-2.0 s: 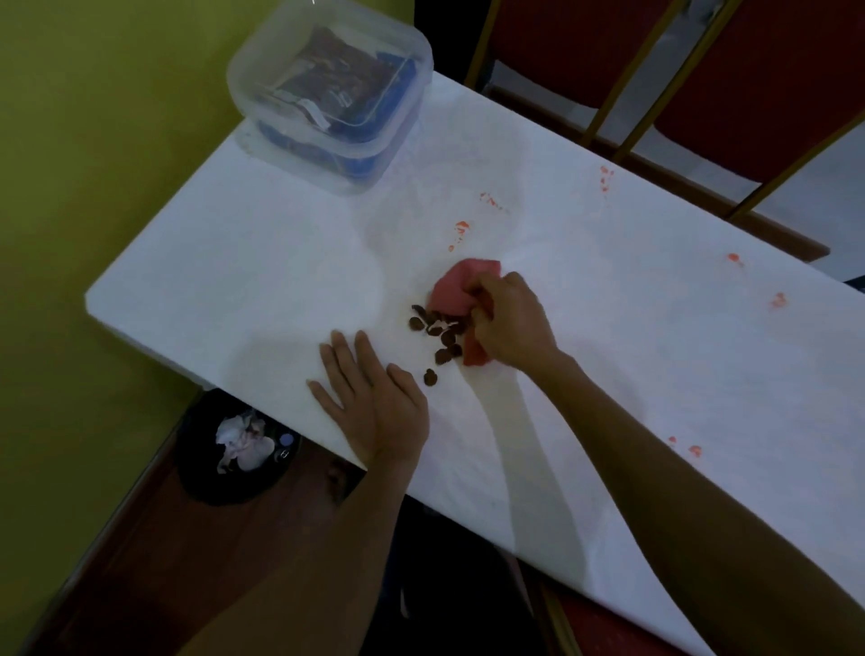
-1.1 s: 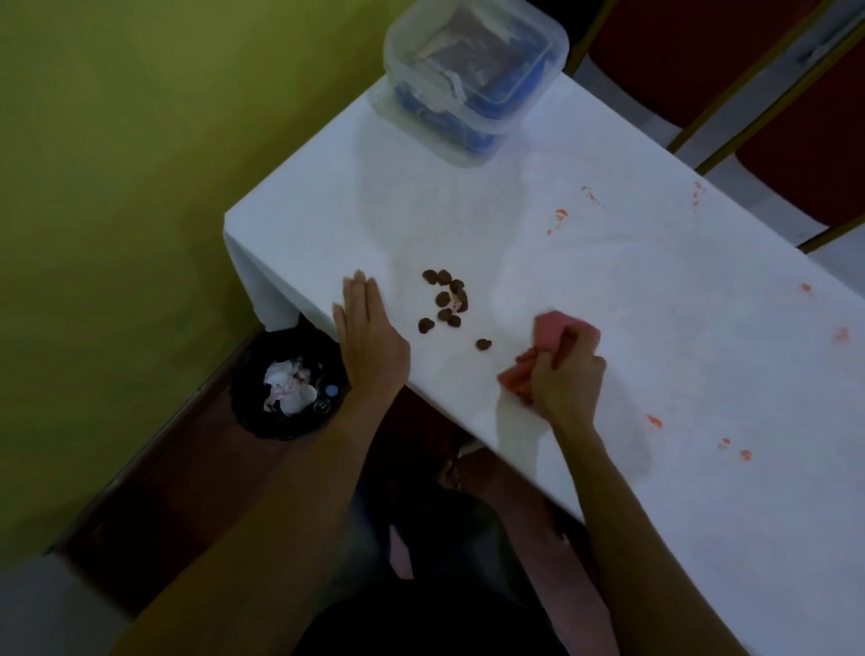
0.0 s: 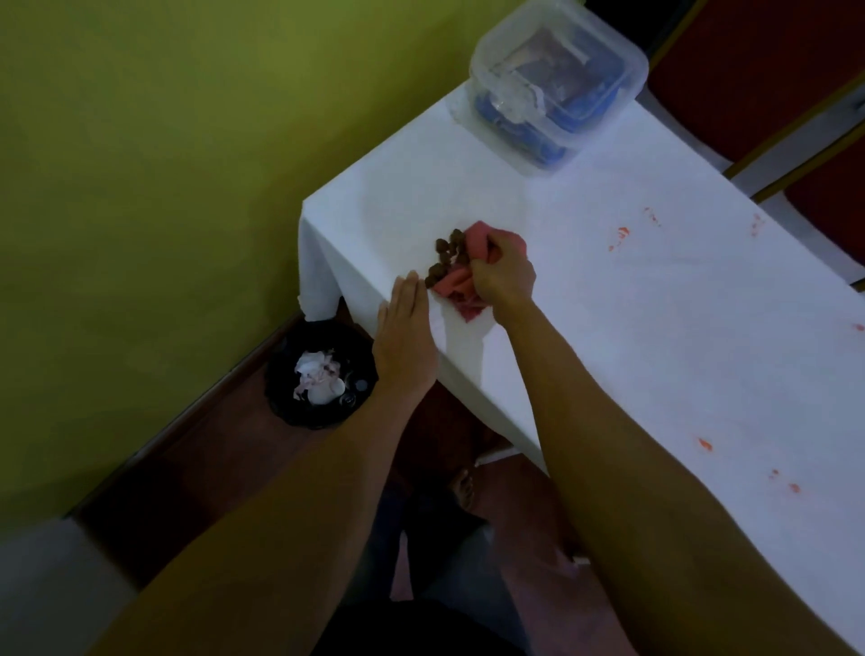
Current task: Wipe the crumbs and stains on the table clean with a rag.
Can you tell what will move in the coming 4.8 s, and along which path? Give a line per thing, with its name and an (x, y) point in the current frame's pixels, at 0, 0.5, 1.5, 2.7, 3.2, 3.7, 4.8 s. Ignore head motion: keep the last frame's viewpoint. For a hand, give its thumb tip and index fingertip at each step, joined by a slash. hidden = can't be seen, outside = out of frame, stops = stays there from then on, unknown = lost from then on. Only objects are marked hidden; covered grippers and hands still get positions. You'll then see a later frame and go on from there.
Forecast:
pink-red rag: (476, 268) (513, 279) hidden (485, 301) (506, 290) (486, 233) (460, 272)
pile of brown crumbs: (449, 254) (446, 256) (446, 256) (446, 256) (446, 256) (446, 256) (314, 398)
black-lined trash bin: (320, 373) (320, 373) (315, 371) (235, 347) (332, 342) (340, 338) (292, 376)
left hand: (413, 328)/(412, 273) (412, 317)/(411, 274) (311, 410)/(307, 405) (251, 428)/(252, 411) (322, 422)/(317, 401) (327, 421)/(321, 398) (274, 463)/(274, 442)
right hand: (484, 269)/(467, 249) (508, 290)/(497, 282) (351, 389)/(378, 386) (315, 372)/(324, 391) (483, 300)/(538, 281) (479, 246)/(484, 240) (378, 378)/(384, 365)

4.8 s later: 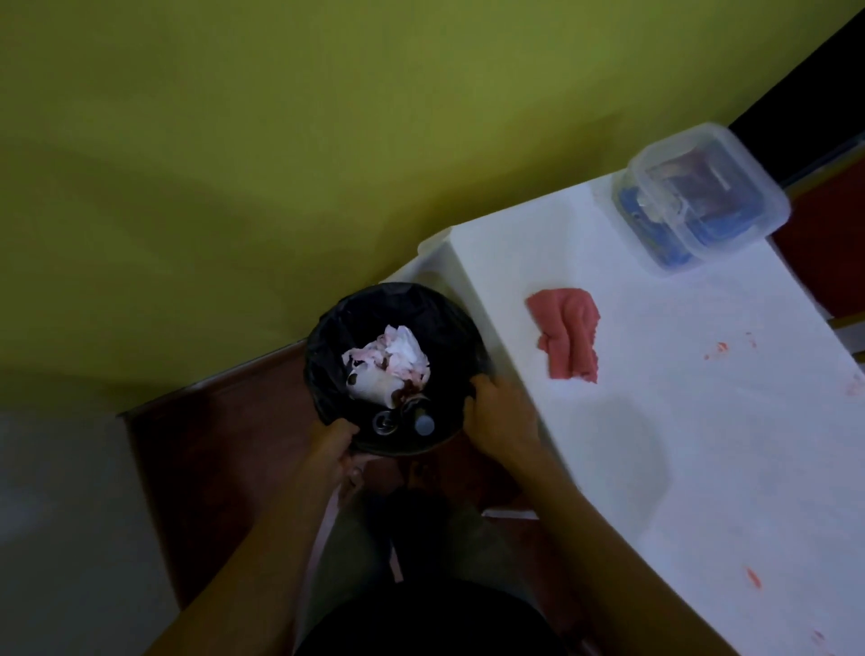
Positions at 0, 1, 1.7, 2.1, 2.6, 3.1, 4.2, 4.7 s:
pink-red rag: (566, 331) (566, 331) (566, 331) (566, 331) (566, 331) (568, 319) (729, 343) (788, 351)
pile of brown crumbs: (403, 394) (361, 380) (368, 378) hidden hidden hidden hidden hidden
black-lined trash bin: (396, 368) (353, 361) (361, 363) (365, 352) stops
left hand: (358, 436)/(358, 419) (321, 405)/(318, 401) (332, 396)/(323, 395) (360, 367)/(355, 361) (441, 323)/(451, 312) (515, 307)/(530, 290) (643, 357)/(646, 331) (690, 325)/(695, 299)
right hand: (470, 397)/(475, 387) (406, 392)/(396, 381) (402, 395)/(394, 393) (403, 388)/(403, 386) (499, 330)/(484, 320) (555, 338)/(564, 313) (726, 345)/(750, 337) (786, 329)/(811, 337)

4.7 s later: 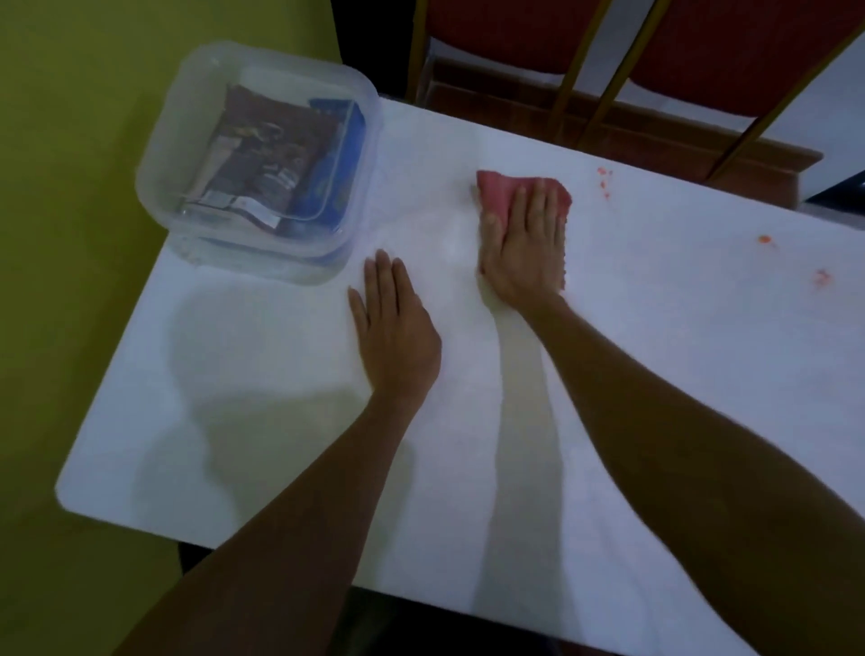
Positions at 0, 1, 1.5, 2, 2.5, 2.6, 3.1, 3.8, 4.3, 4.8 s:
pink-red rag: (522, 216) (496, 221) (614, 182) (666, 216) (778, 235) (755, 238) (783, 303) outside outside outside
left hand: (407, 305)/(389, 267) (481, 286)/(463, 253) (548, 283)/(526, 245) (686, 306)/(654, 272) (727, 317)/(702, 276) (729, 317)/(705, 276) (740, 319)/(710, 275) (738, 317)/(713, 275) (832, 379)/(817, 335) outside/(857, 343)
right hand: (492, 213)/(526, 186) (490, 243)/(486, 211) (588, 204)/(624, 163) (667, 243)/(682, 197) (783, 255)/(793, 220) (750, 270)/(752, 226) (778, 324)/(761, 305) outside outside outside

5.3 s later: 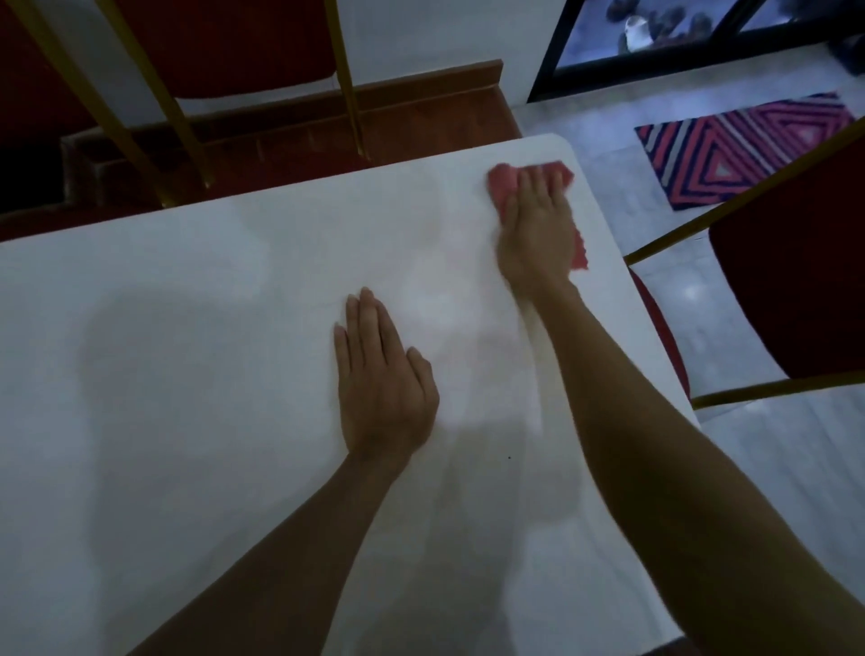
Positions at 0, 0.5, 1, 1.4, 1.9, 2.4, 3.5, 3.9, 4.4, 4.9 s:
pink-red rag: (534, 199) (594, 342) (529, 452) (390, 478) (222, 522) (182, 593) (373, 530) (644, 488) (640, 535) (313, 612)
left hand: (402, 351)/(367, 304) (406, 352)/(368, 307) (274, 560)/(261, 497) outside outside outside (279, 610)/(247, 555) (376, 597)/(329, 539) (354, 649)/(337, 559) outside
right hand: (515, 194)/(522, 166) (570, 344)/(597, 317) (497, 457)/(525, 424) (379, 507)/(392, 452) (208, 561)/(208, 492) (192, 649)/(145, 599) (379, 597)/(351, 550) (595, 534)/(642, 479) (650, 622)/(642, 522) outside/(281, 601)

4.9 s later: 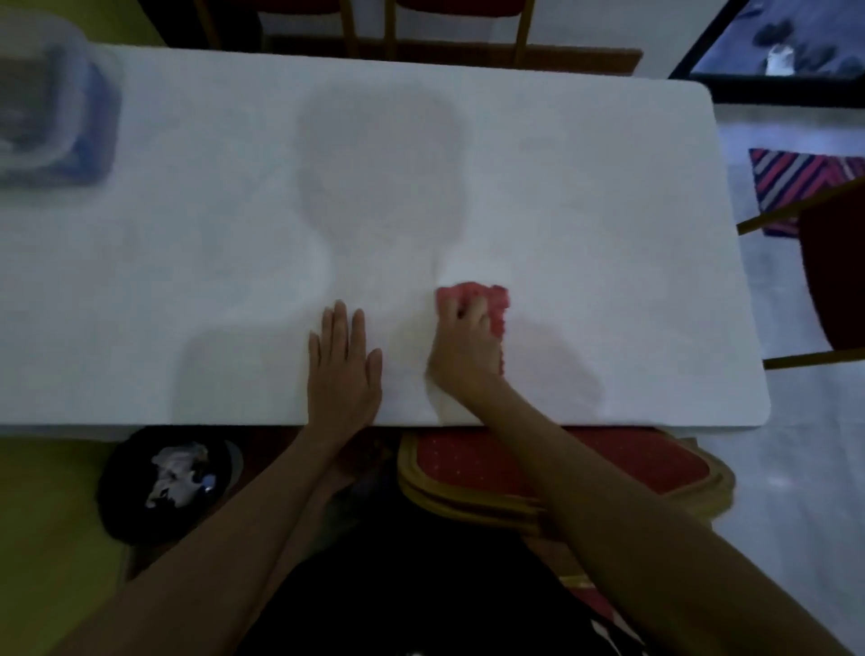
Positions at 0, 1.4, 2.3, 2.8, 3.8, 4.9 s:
pink-red rag: (474, 311) (241, 341) (411, 267) (403, 222) (246, 200) (75, 292)
left hand: (373, 353)/(353, 315) (154, 355)/(129, 334) (267, 374)/(243, 346) (217, 362)/(200, 329) (209, 297)/(181, 272) (35, 368)/outside
right hand: (445, 349)/(455, 301) (213, 383)/(199, 345) (410, 292)/(410, 264) (404, 242)/(401, 213) (265, 221)/(245, 207) (78, 316)/(75, 306)

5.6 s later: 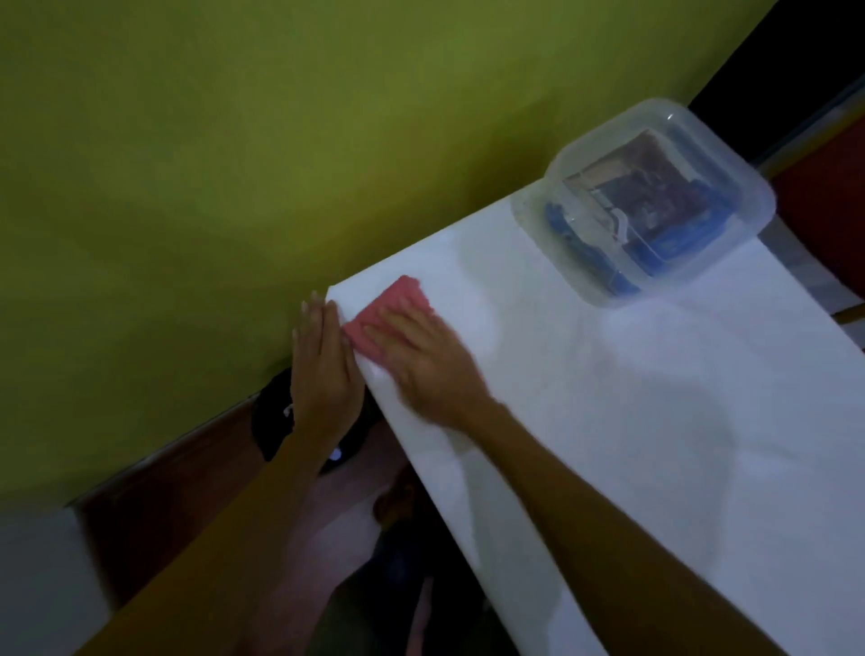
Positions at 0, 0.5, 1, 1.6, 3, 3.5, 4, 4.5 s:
pink-red rag: (392, 321) (507, 363) (648, 514) (733, 581) outside outside outside outside
left hand: (344, 342)/(331, 310) (393, 330)/(383, 300) (507, 448)/(506, 407) (576, 508)/(576, 458) outside outside stops
right hand: (400, 354)/(375, 329) (505, 407)/(508, 367) (626, 544)/(648, 505) (691, 588)/(746, 572) outside outside outside outside

